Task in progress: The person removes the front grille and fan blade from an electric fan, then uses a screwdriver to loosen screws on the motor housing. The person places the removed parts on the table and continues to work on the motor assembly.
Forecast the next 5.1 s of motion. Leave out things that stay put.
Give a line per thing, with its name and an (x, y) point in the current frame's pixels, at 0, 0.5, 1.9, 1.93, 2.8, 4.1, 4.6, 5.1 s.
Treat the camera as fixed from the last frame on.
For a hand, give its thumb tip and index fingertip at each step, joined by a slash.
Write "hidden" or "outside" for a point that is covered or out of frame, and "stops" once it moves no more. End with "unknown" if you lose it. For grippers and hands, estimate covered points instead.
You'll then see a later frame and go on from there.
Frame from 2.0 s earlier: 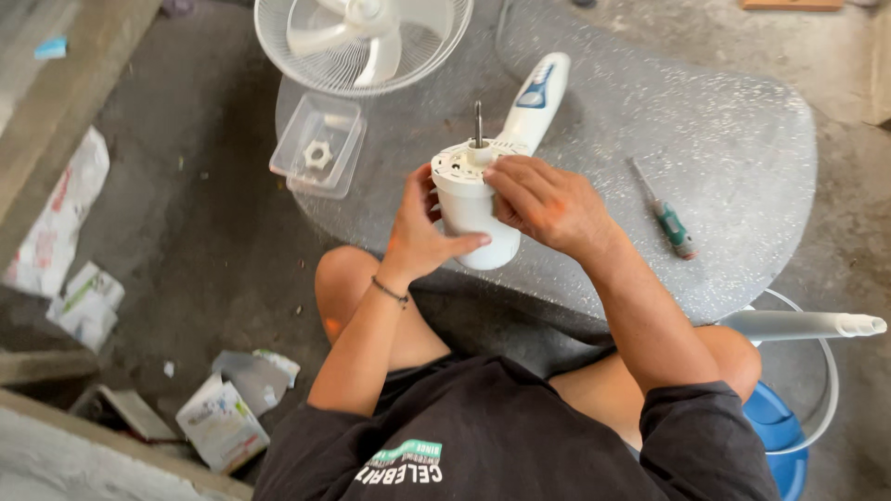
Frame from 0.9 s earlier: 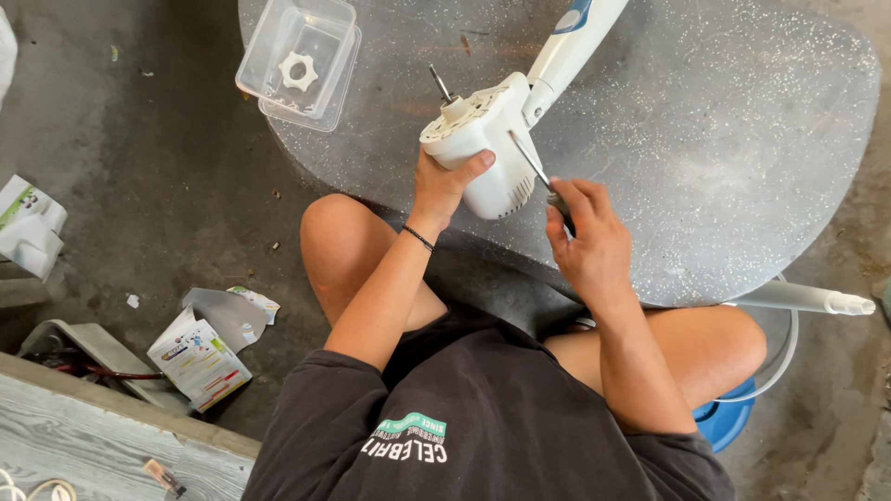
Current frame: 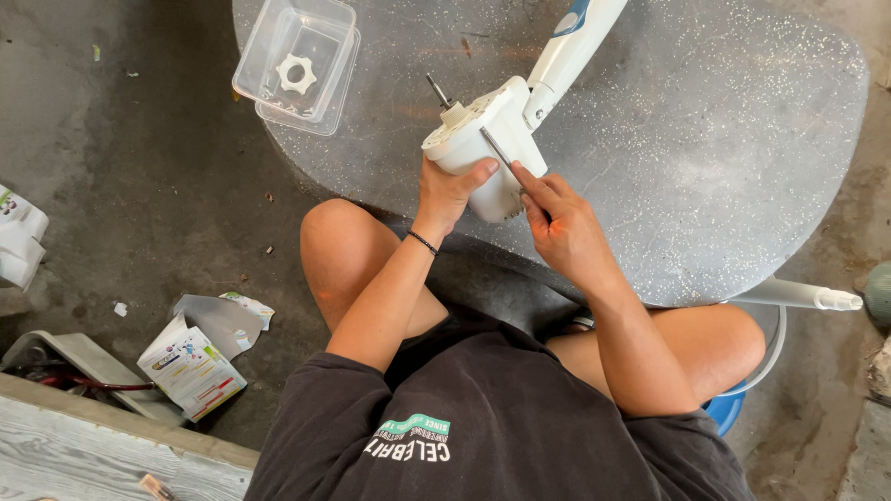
white fan motor with neck: (493, 142) (492, 139) (497, 131) (497, 131) (501, 137) (478, 125) (479, 120) (490, 121)
green-handled screwdriver: (537, 203) (556, 175) (529, 213) (529, 214) (525, 220) (559, 150) (543, 136) (643, 164)
metal screwdriver shaft: (498, 149) (509, 142) (490, 157) (490, 158) (497, 169) (499, 103) (496, 96) (603, 128)
left hand: (494, 164)/(472, 129) (498, 165)/(460, 125) (510, 167)/(454, 125) (510, 167)/(455, 125) (523, 172)/(463, 127) (461, 133)/(453, 115) (472, 141)/(463, 123) (491, 145)/(451, 102)
right hand: (523, 199)/(512, 162) (547, 181)/(526, 149) (516, 209)/(505, 168) (517, 208)/(505, 168) (512, 209)/(507, 176) (526, 147)/(516, 116) (519, 137)/(509, 100) (617, 163)/(620, 144)

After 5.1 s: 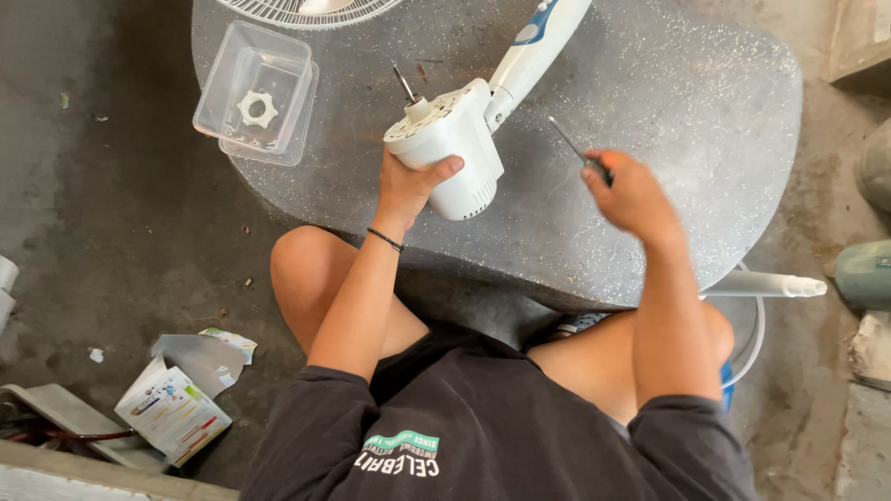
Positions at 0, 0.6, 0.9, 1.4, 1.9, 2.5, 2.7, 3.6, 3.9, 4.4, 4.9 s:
white fan motor with neck: (457, 139) (513, 148) (512, 153) (478, 137) stops
green-handled screwdriver: (599, 170) (626, 213) (626, 213) (626, 213) (632, 209) (625, 339) (567, 374) (553, 303) (552, 307) (578, 325) (575, 317)
metal screwdriver shaft: (567, 138) (568, 149) (569, 154) (570, 162) (581, 156) (630, 261) (877, 335) (557, 259) (548, 259) (591, 246) (580, 249)
left hand: (459, 162)/(420, 123) (514, 212)/(466, 128) (516, 213)/(474, 132) (460, 193)/(490, 135) (492, 196)/(495, 150) (583, 324)/(582, 299) (545, 354)/(542, 329) (510, 277)/(521, 243) (515, 280)/(524, 245) (524, 279)/(531, 241) (522, 287)/(527, 252)
right hand: (582, 170)/(584, 152) (494, 220)/(537, 111) (484, 224)/(513, 119) (567, 199)/(598, 161) (582, 212)/(588, 198) (623, 274)/(601, 271) (791, 282)/(774, 272) (572, 268)/(563, 255) (562, 267)/(559, 257) (652, 228)/(641, 227) (634, 237)/(631, 240)

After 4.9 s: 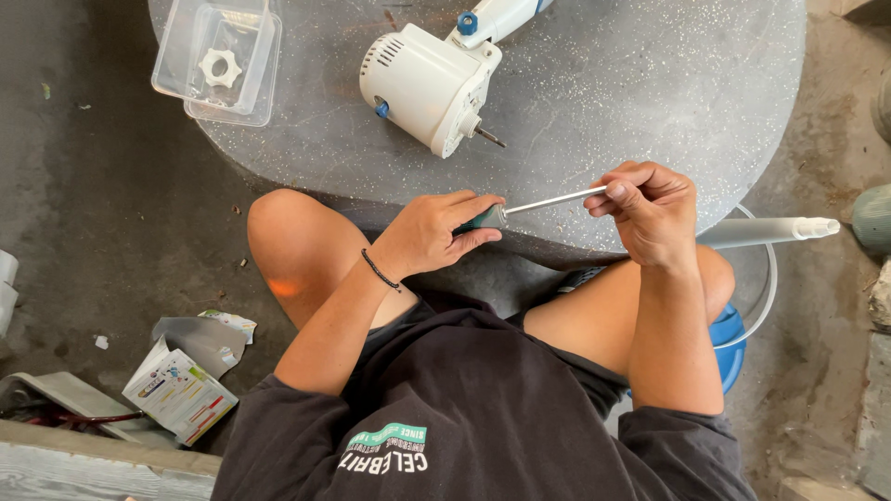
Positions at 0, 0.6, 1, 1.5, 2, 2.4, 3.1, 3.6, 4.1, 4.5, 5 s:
white fan motor with neck: (433, 82) (433, 82) (433, 82) (435, 65) (427, 40) (417, 27) (421, 28) (437, 56) (437, 73) (426, 40) (429, 39)
green-handled screwdriver: (483, 218) (501, 225) (510, 197) (555, 166) (543, 122) (536, 134) (557, 118) (625, 102) (641, 127) (542, 112) (533, 105)
metal screwdriver shaft: (560, 199) (554, 206) (539, 171) (511, 112) (489, 80) (485, 87) (511, 72) (590, 41) (576, 73) (479, 60) (470, 58)
left hand: (497, 241)/(501, 204) (515, 242)/(519, 208) (513, 210)/(525, 183) (455, 123)/(442, 57) (433, 97)/(441, 37) (428, 91)/(433, 30) (419, 120)/(441, 33) (432, 136)/(434, 70) (430, 152)/(445, 46) (421, 120)/outside (427, 113)/(435, 2)
right hand: (616, 181)/(612, 185) (587, 185)/(586, 188) (510, 226)/(511, 182) (560, 180)/(556, 166) (557, 132)/(551, 143) (539, 141)/(537, 137) (566, 127)/(560, 126) (640, 111)/(627, 112) (652, 140)/(648, 122) (545, 121)/(554, 96) (535, 113)/(542, 91)

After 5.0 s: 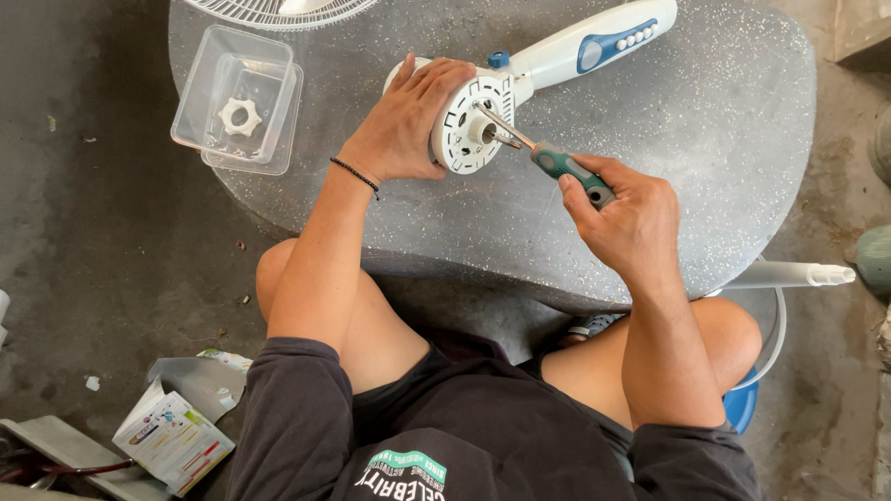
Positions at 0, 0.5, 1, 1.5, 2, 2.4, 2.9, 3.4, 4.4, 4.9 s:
green-handled screwdriver: (565, 170) (564, 164) (563, 162) (566, 159) (577, 168) (570, 164) (565, 163) (568, 160) (579, 159) (576, 150)
right hand: (569, 179)/(575, 157) (570, 172)/(576, 160) (572, 172)/(576, 161) (580, 166)/(581, 173) (598, 157)/(570, 186) (580, 162)/(565, 181) (570, 176)/(567, 170) (570, 179)/(569, 152) (595, 142)/(570, 171) (581, 158)/(576, 145)

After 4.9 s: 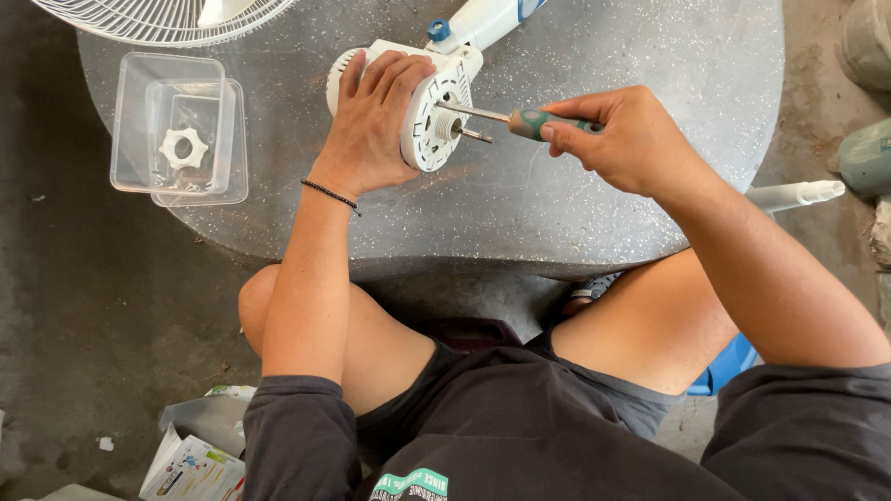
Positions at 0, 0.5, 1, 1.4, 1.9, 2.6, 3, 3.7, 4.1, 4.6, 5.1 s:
white fan motor with neck: (418, 95) (413, 97) (409, 96) (412, 97) (412, 101) (410, 95) (402, 107) (406, 109) (406, 106) (406, 105) (412, 101)
green-handled screwdriver: (542, 125) (539, 147) (537, 129) (535, 127) (517, 152) (542, 131) (533, 149) (517, 177) (529, 162) (547, 163) (543, 168)
metal screwdriver shaft: (472, 110) (467, 118) (464, 111) (470, 112) (461, 128) (464, 110) (458, 130) (452, 147) (451, 135) (473, 142) (475, 141)
left hand: (431, 155)/(430, 69) (425, 161)/(422, 70) (418, 158)/(420, 69) (422, 155)/(423, 71) (422, 163)/(422, 75) (424, 158)/(416, 67) (421, 172)/(413, 84) (417, 175)/(414, 91) (415, 170)/(409, 85) (424, 172)/(434, 100) (414, 167)/(444, 96)
right hand: (547, 133)/(540, 119) (534, 163)/(527, 132) (551, 104)/(526, 144) (543, 132)/(540, 122) (535, 166)/(513, 158) (596, 93)/(558, 126) (556, 149)/(547, 140) (545, 193)/(513, 195) (541, 183)/(565, 152) (582, 149)/(570, 146) (572, 161)/(565, 157)

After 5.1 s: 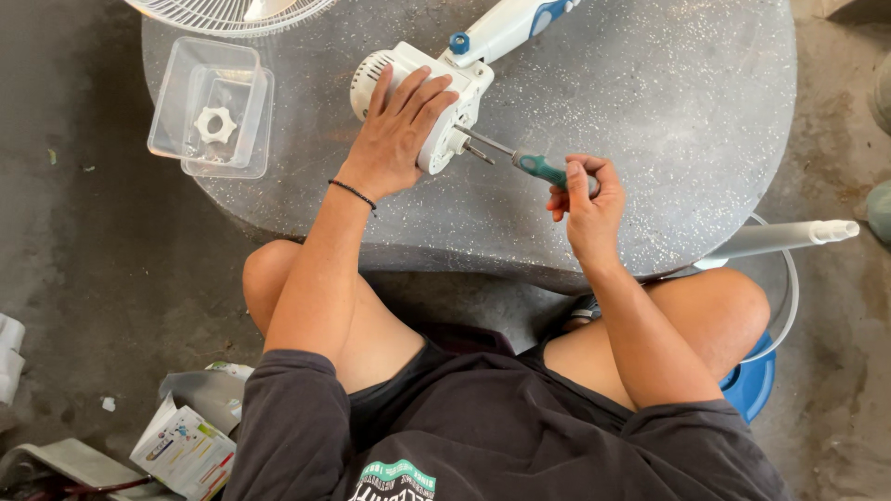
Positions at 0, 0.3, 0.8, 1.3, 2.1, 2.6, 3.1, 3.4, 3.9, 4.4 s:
left hand: (425, 160)/(457, 92) (441, 152)/(454, 106) (456, 131)/(455, 124) (444, 140)/(430, 117) (509, 158)/(518, 163) (517, 162)/(524, 154) (417, 87)/(413, 62) stops
right hand: (575, 165)/(570, 161) (553, 180)/(566, 165) (564, 174)/(566, 163) (571, 174)/(571, 159) (564, 181)/(578, 171) (567, 165)/(552, 174) (541, 175)/(548, 166) (565, 162)/(565, 157) (553, 165)/(566, 148) (541, 183)/(567, 152)

